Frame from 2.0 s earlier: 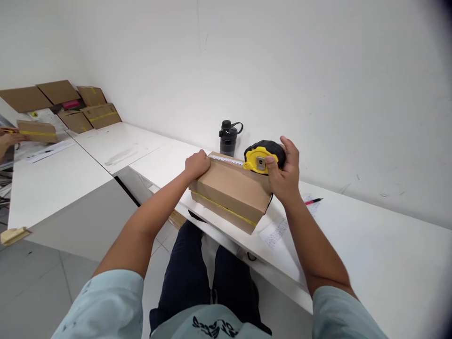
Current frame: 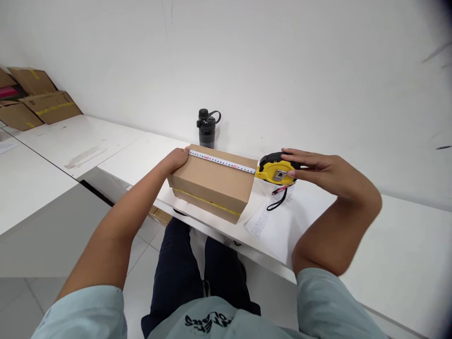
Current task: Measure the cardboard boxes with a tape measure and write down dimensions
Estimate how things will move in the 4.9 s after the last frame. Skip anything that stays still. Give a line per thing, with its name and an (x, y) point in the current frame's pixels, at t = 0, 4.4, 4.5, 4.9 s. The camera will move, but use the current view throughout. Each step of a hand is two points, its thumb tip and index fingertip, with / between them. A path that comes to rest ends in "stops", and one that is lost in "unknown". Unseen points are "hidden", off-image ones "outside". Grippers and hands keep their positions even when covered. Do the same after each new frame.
left hand: (188, 146)/(187, 156) (198, 183)/(188, 168) (197, 183)/(186, 170) (199, 183)/(187, 175)

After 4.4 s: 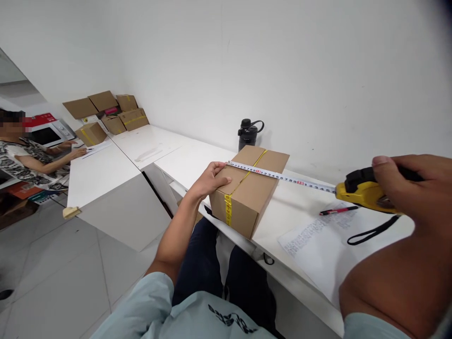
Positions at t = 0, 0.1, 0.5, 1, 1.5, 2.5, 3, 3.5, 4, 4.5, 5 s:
yellow and black tape measure: hidden hidden (327, 178) (301, 173) (291, 194) (285, 187) (289, 189) (297, 185) (290, 169) (295, 169) (284, 171)
left hand: (232, 181)/(224, 167) (232, 180)/(223, 168) (233, 180)/(223, 173) (233, 179)/(225, 174) (234, 179)/(227, 176) (232, 174)/(226, 164) (231, 173)/(226, 164) (233, 176)/(219, 154) (237, 175)/(220, 161) (234, 174)/(229, 156) (245, 168)/(238, 154)

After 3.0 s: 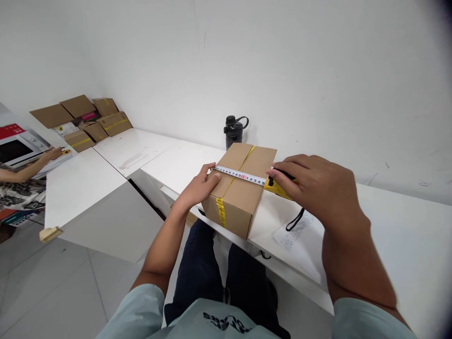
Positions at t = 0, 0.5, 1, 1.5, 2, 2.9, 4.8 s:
cardboard box with yellow tape: (238, 190) (237, 189) (238, 188) (246, 187) (247, 188) (246, 189) (252, 183)
yellow and black tape measure: (280, 185) (287, 179) (277, 164) (284, 164) (275, 167) (265, 166) (263, 166)
left hand: (221, 174)/(215, 165) (223, 178)/(207, 156) (227, 176)/(209, 162) (223, 175)/(217, 157) (234, 169)/(226, 154) (234, 174)/(227, 162) (260, 128)/(253, 136)
right hand: (275, 167)/(274, 173) (280, 160)/(281, 163) (297, 137)/(292, 147) (315, 129)/(299, 147) (300, 137)/(286, 149) (269, 153)/(264, 151) (360, 205)/(345, 194)

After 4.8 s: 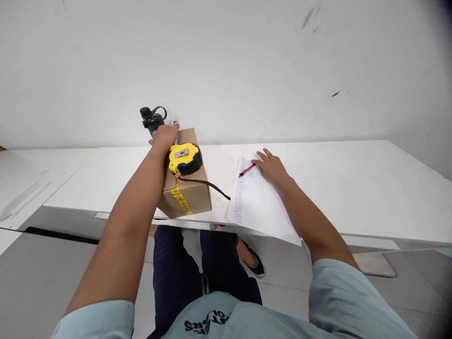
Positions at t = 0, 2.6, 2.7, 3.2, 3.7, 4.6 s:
red and black pen: (247, 169) (266, 168) stops
left hand: (177, 123)/(176, 133) (171, 121)/(169, 128) (171, 121)/(168, 128) (172, 121)/(168, 126) (166, 122)/(166, 126) (168, 124)/(167, 127)
right hand: (261, 164)/(252, 159) (246, 168)/(256, 177) (246, 168)/(256, 177) (246, 168)/(256, 177) (247, 168)/(256, 176) (249, 169)/(259, 176)

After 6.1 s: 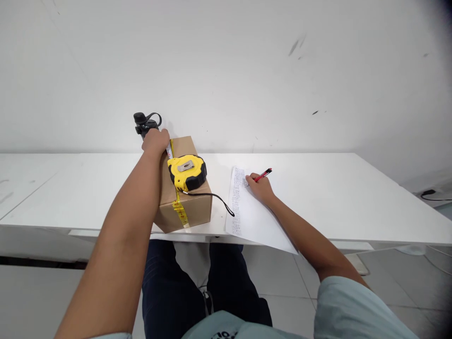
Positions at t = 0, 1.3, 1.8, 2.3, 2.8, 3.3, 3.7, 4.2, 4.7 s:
cardboard box with yellow tape: (183, 190) (183, 190) (183, 190) (183, 190) (173, 199) (180, 199) (187, 200) stops
yellow and black tape measure: (187, 172) (187, 172) (187, 172) (191, 179) (218, 139) (252, 127) (295, 130) (248, 144) (237, 143)
red and black pen: (261, 176) (252, 190) (244, 184) stops
right hand: (246, 178)/(255, 185) (255, 186)/(252, 180) (221, 167)/(216, 158) (187, 196)/(194, 154) (237, 126)/(221, 130) (272, 115)/(243, 115) (323, 113)/(270, 112) (295, 127)/(262, 133) (269, 128)/(245, 128)

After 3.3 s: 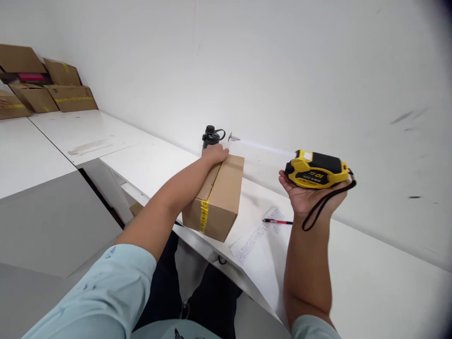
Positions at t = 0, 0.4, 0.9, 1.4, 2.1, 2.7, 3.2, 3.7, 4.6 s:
yellow and black tape measure: (316, 169) (369, 192) (305, 182) (293, 177) (292, 168) (285, 170) (282, 176) (286, 182) (291, 186)
left hand: (229, 150)/(222, 154) (245, 150)/(238, 160) (275, 164)/(276, 154) (278, 180)/(288, 166) (274, 165)/(286, 160) (269, 124)/(260, 125) unknown
right hand: (346, 167)/(310, 156) (417, 188)/(344, 163) (369, 186)/(325, 177) (336, 176)/(308, 167) (298, 159)/(304, 159) (274, 172)/(300, 149) (273, 179)/(291, 152) (282, 179)/(281, 167) (297, 182)/(292, 173)

